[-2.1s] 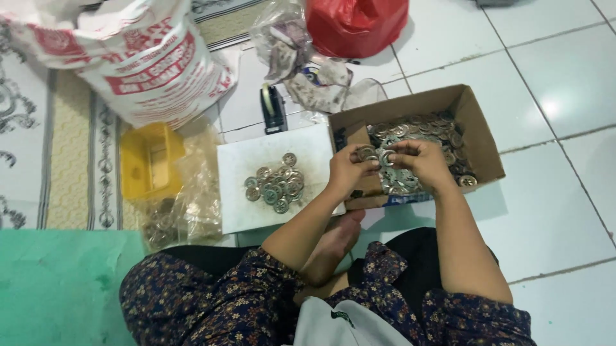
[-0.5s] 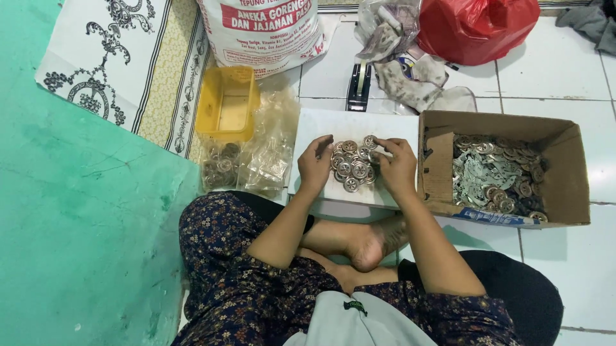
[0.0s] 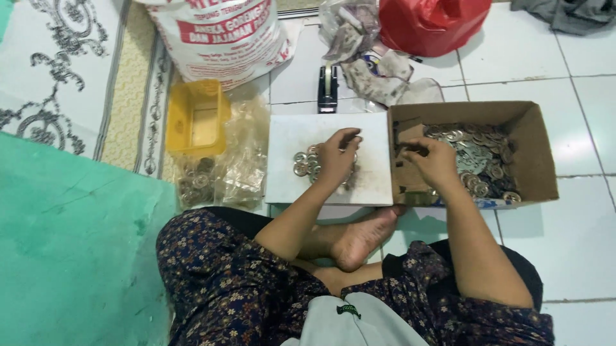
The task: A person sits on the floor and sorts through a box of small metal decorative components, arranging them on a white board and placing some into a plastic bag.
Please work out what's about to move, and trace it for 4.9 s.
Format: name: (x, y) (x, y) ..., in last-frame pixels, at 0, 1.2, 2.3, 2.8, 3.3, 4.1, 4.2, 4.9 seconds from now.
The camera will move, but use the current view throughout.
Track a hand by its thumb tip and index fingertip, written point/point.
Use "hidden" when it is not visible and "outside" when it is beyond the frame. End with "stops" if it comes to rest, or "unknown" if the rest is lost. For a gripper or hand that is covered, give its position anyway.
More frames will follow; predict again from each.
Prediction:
bunch of round metal ornaments: hidden (481, 178) (448, 166) (348, 166) (337, 155) hidden hidden hidden
round metal ornament: hidden hidden (430, 176) (332, 181) (310, 166) hidden hidden hidden
left hand: (358, 140)/(359, 131) (470, 181)/(474, 171) (441, 172)/(438, 164) (333, 182)/(336, 166) (313, 167)/(308, 152) (333, 151)/(336, 138) (360, 149)/(364, 135) (442, 199)/(448, 196)
right hand: (407, 156)/(409, 145) (486, 185)/(483, 179) (456, 166)/(460, 165) (351, 165)/(354, 163) (338, 157)/(340, 149) (459, 154)/(464, 145) (486, 155)/(490, 145) (483, 197)/(488, 201)

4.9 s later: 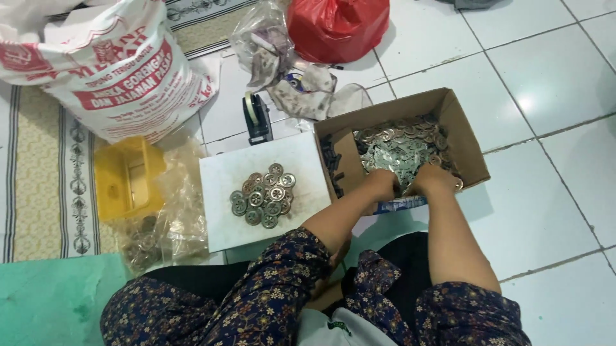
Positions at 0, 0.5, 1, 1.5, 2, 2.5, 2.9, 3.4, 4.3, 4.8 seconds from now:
bunch of round metal ornaments: hidden hidden hidden (389, 186) (383, 180) (280, 196) (237, 196) hidden hidden hidden
round metal ornament: hidden hidden hidden (414, 170) (394, 171) (296, 177) (279, 174) hidden hidden hidden
left hand: (389, 192)/(396, 187) (387, 187)/(389, 184) (391, 186)/(395, 178) (390, 183)/(389, 176) (385, 171)/(382, 155) (284, 179)/(276, 162) (245, 195)/(241, 183) (222, 207)/(220, 195) (192, 215)/(192, 207) (182, 213)/(186, 205)
right hand: (420, 183)/(426, 186) (429, 179)/(427, 184) (432, 174)/(431, 175) (417, 175)/(421, 169) (399, 170)/(403, 169) (294, 173)/(297, 167) (280, 179)/(281, 166) (230, 195)/(227, 186) (199, 210)/(201, 186) (190, 209)/(195, 194)

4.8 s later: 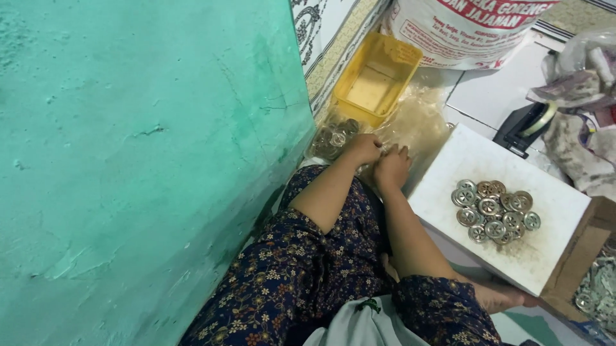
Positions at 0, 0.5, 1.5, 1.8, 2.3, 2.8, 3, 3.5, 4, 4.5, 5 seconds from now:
small clear plastic bag: hidden (392, 142) (526, 272) (506, 260) (490, 255) (476, 257) (467, 238) (461, 224) (463, 222) (425, 162) (464, 187)
left hand: (376, 150)/(380, 146) (386, 108)/(400, 129) (547, 262)/(549, 253) (504, 267)/(488, 257) (467, 254)/(481, 239) (462, 280)/(468, 268) (449, 233)/(449, 230) (441, 238)/(449, 232) (445, 229)/(461, 246) (405, 159)/(427, 151) (467, 220)/(483, 211)
right hand: (384, 154)/(396, 146) (372, 182)/(372, 161) (516, 290)/(520, 277) (523, 267)/(524, 256) (488, 267)/(519, 245) (477, 256)/(510, 232) (466, 249)/(493, 232) (453, 223)/(493, 204) (468, 225)/(493, 195) (499, 230)/(520, 212) (477, 241)/(498, 215)

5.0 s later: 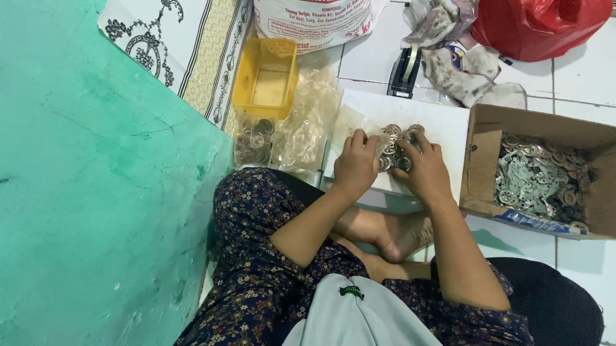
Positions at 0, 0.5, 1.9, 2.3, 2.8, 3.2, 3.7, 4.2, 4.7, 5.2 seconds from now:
small clear plastic bag: (354, 130) (357, 131) (383, 134) (389, 135) (374, 131) (366, 126) (381, 147) stops
bunch of round metal ornaments: hidden (410, 152) (409, 135) (405, 128) hidden hidden hidden hidden hidden hidden
bunch of round metal ornaments: hidden hidden hidden hidden hidden hidden hidden (415, 160) (423, 154) (386, 138)
left hand: (371, 156)/(376, 142) (371, 161)/(377, 142) (383, 152)/(386, 129) (393, 157)/(390, 128) (373, 147)/(370, 117) (362, 143)/(369, 112) (386, 162)/(391, 136) (372, 156)/(375, 128) (372, 157)/(374, 129) (374, 154)/(378, 124)
right hand: (393, 171)/(398, 142) (406, 166)/(405, 140) (412, 140)/(417, 130) (404, 133)/(409, 117) (407, 128)/(408, 116) (395, 178)/(412, 140) (409, 166)/(411, 150) (410, 172)/(413, 153) (428, 160)/(433, 148) (387, 144)/(393, 128)

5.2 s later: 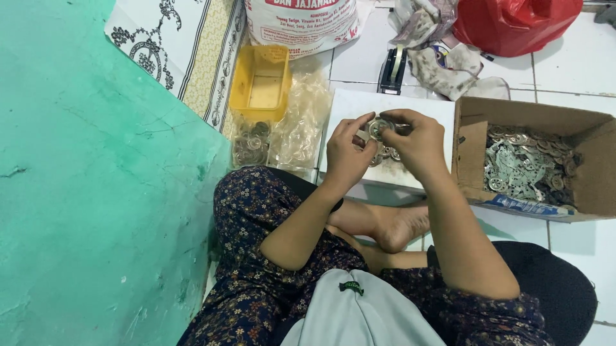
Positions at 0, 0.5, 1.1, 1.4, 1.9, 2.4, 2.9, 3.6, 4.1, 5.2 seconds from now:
small clear plastic bag: (372, 134) (369, 131) (368, 130) (365, 125) (373, 132) (371, 132) (372, 132) (374, 129) (369, 123) (361, 123)
bunch of round metal ornaments: hidden hidden hidden hidden (401, 140) (407, 137) (413, 120) (385, 128) (380, 118) hidden
left hand: (370, 144)/(373, 114) (365, 141)/(370, 110) (357, 137)/(360, 106) (356, 135)/(356, 104) (364, 141)/(367, 115) (366, 139)/(363, 120) (368, 130)/(362, 117) (372, 131)/(373, 110) (375, 133)/(376, 105) (356, 120)/(354, 93)
right hand: (382, 133)/(387, 117) (373, 135)/(377, 110) (386, 118)/(390, 95) (387, 148)/(395, 119) (397, 152)/(401, 133) (409, 137)/(410, 128) (421, 123)/(423, 113) (385, 129)/(389, 124) (380, 125)/(385, 107) (375, 118)/(370, 94)

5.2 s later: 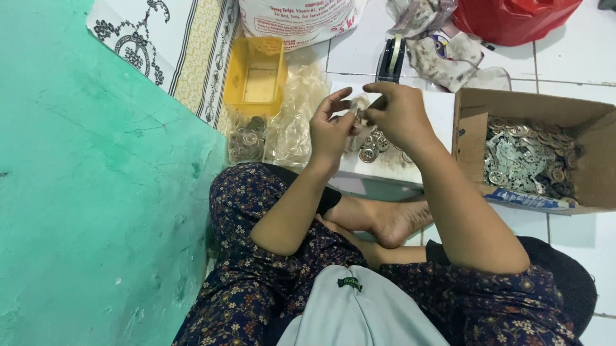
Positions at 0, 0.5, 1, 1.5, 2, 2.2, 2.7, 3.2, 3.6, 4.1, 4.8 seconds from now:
small clear plastic bag: (357, 120) (331, 122) (356, 118) (361, 122) (365, 125) (366, 126) (365, 125) (363, 122) stops
bunch of round metal ornaments: hidden hidden hidden (382, 138) (385, 138) (390, 136) (405, 133) (382, 107) (375, 119) hidden hidden
left hand: (352, 117)/(350, 89) (313, 109)/(303, 89) (346, 113)/(340, 88) (353, 115)/(346, 93) (362, 117)/(354, 109) (362, 116)/(355, 111) (361, 117)/(356, 112) (362, 112)/(357, 108) (362, 117)/(358, 112) (360, 118)/(356, 112) (354, 114)/(350, 109)
right hand: (371, 115)/(366, 91) (355, 160)/(350, 124) (376, 159)/(371, 133) (387, 155)/(383, 131) (389, 145)/(385, 133) (391, 143)/(388, 130) (406, 128)/(408, 117) (381, 102)/(390, 89) (367, 123)/(367, 108) (368, 132)/(364, 103) (393, 156)/(394, 127)

